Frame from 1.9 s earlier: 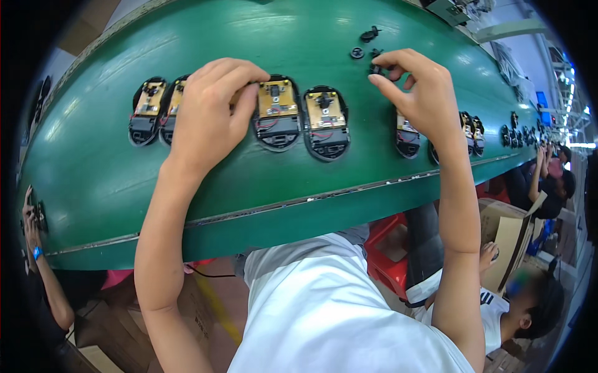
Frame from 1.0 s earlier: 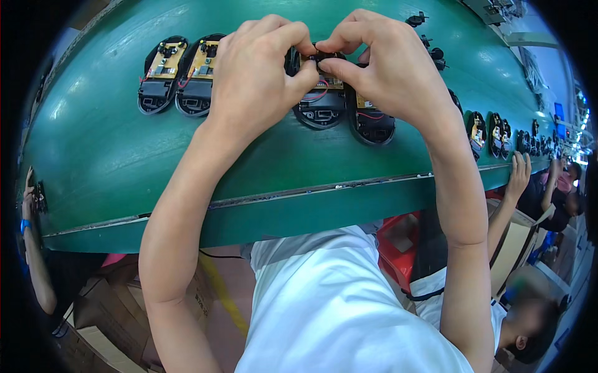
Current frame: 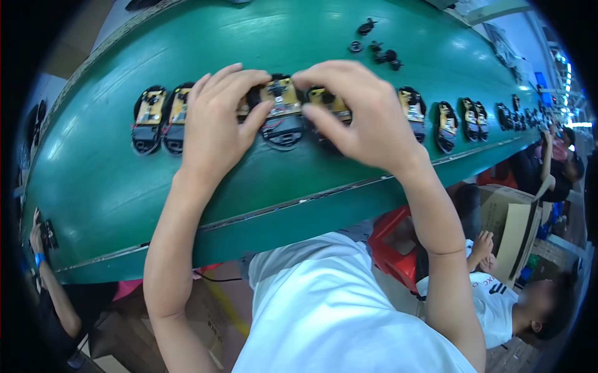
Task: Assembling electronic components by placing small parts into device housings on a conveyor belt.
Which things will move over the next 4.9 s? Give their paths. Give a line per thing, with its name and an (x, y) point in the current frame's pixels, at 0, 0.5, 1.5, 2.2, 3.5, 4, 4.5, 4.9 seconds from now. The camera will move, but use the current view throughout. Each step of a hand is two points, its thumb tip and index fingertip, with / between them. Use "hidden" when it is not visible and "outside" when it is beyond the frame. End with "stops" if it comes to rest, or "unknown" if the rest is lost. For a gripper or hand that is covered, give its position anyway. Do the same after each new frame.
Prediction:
black scroll wheel: (379, 58) (393, 56) (259, 81) (248, 90) (256, 88) (256, 89) (275, 87) (275, 87)
left hand: (263, 103)/(262, 77) (224, 87)/(221, 71) (245, 98)/(242, 89) (248, 93)/(242, 82) (258, 92)/(251, 87) (258, 88)/(252, 84) (212, 88)/(218, 67) (222, 107)/(221, 99)
right hand: (314, 105)/(307, 79) (389, 64)/(391, 48) (261, 95)/(263, 72) (260, 93)/(266, 77) (268, 85)/(279, 82) (271, 80)/(276, 74) (408, 63)/(403, 54) (398, 54)/(396, 35)

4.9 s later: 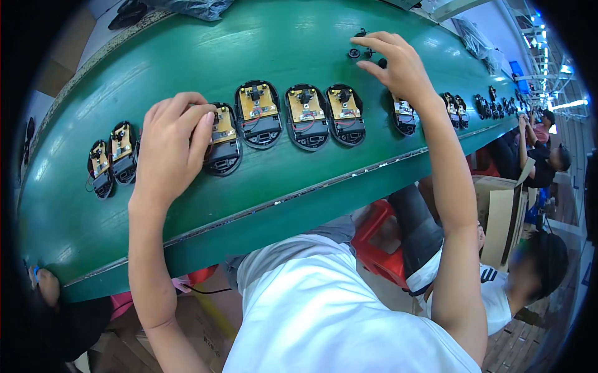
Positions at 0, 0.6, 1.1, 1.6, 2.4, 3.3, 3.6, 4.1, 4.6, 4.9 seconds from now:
black scroll wheel: (354, 53) (273, 62) (222, 110) (220, 119) (221, 117) (241, 111) stops
black scroll wheel: hidden hidden (395, 66) (395, 66) (395, 66) (395, 66) (395, 66) (391, 59) (298, 59) (174, 95)
left hand: (206, 116)/(205, 109) (212, 124)/(208, 109) (214, 117)/(204, 106) (213, 120)/(205, 114) (222, 118)/(217, 110) (214, 121)/(221, 101) (173, 137)/(180, 113) (175, 120)/(168, 99) (195, 122)/(195, 95) (177, 106)/(170, 95)
right hand: (366, 57)/(363, 40) (271, 71)/(261, 55) (227, 117)/(222, 98) (232, 118)/(228, 100) (235, 107)/(235, 98) (309, 62)/(300, 41) (400, 68)/(406, 55) (392, 64)/(394, 56) (249, 91)/(266, 79) (165, 119)/(179, 90)

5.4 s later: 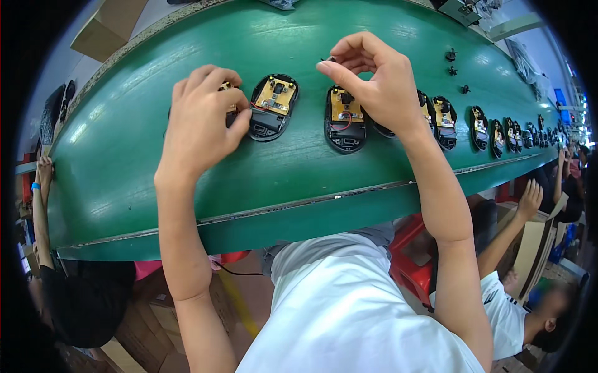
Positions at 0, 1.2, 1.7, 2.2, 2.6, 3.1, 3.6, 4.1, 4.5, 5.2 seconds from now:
black scroll wheel: (330, 62) (305, 84) (307, 80) (321, 86) stops
black scroll wheel: (465, 89) (465, 89) (465, 89) (465, 89) (471, 87) (341, 108) (261, 90) (252, 90) (248, 93) (257, 93)
left hand: (239, 110)/(237, 106) (297, 88)/(290, 77) (304, 89)/(300, 81) (229, 90)/(230, 66) (222, 104)/(221, 82) (268, 103)/(267, 89) (247, 89)/(246, 72) (257, 93)/(252, 81) (261, 93)/(251, 78) (266, 92)/(258, 85)
right hand: (320, 67)/(333, 54) (312, 88)/(315, 76) (312, 84)/(314, 74) (464, 70)/(464, 62) (462, 89)/(467, 75) (357, 111)/(353, 88) (292, 85)/(286, 65) (266, 89)/(263, 73) (266, 91)/(263, 76) (278, 88)/(277, 71)

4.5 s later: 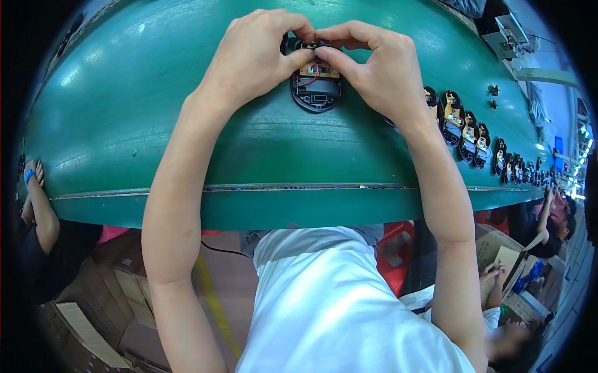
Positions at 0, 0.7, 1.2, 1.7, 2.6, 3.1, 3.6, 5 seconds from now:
black scroll wheel: (313, 45) (323, 48) (332, 53) (335, 52) (357, 57) stops
left hand: (309, 53)/(302, 34) (317, 53)/(310, 43) (323, 53)/(319, 41) (326, 58)/(322, 45) (297, 41)/(307, 15) (271, 35)/(272, 22) (262, 36)/(265, 25) (228, 33)/(231, 33)
right hand: (320, 51)/(321, 35) (332, 53)/(336, 36) (340, 59)/(341, 41) (339, 57)/(342, 41) (442, 47)/(438, 38) (484, 80)/(496, 81) (491, 71)/(494, 72) (493, 66)/(503, 74)

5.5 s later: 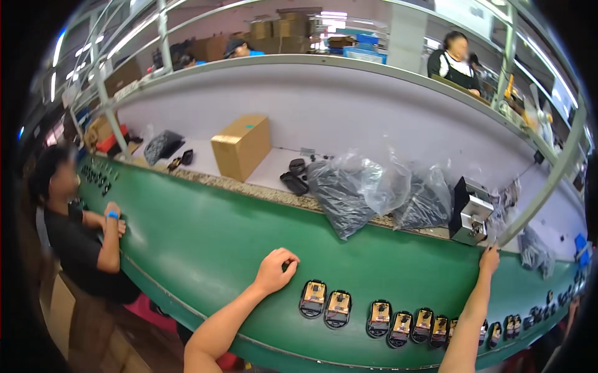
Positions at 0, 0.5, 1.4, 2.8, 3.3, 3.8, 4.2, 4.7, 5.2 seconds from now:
black scroll wheel: hidden hidden (351, 279) (328, 302) (329, 301) (327, 305) (327, 302) (329, 303) hidden
pair of black scroll wheels: hidden hidden (357, 279) (366, 278) (366, 278) (366, 278) (366, 278) (366, 278) (348, 296)
left hand: (294, 264)/(295, 262) (310, 272)/(311, 264) (315, 294)/(318, 287) (320, 306)/(320, 298) (320, 307)/(321, 299) (321, 308)/(322, 301) (324, 310)/(324, 303) (319, 304)/(326, 293) (311, 313)/(317, 295)
right hand: (488, 245)/(492, 248) (437, 252)/(436, 260) (348, 278)/(347, 273) (326, 307)/(330, 297) (328, 310)/(331, 301) (331, 312)/(333, 308) (331, 307)/(331, 300) (356, 286)/(370, 266) (350, 282)/(340, 290)

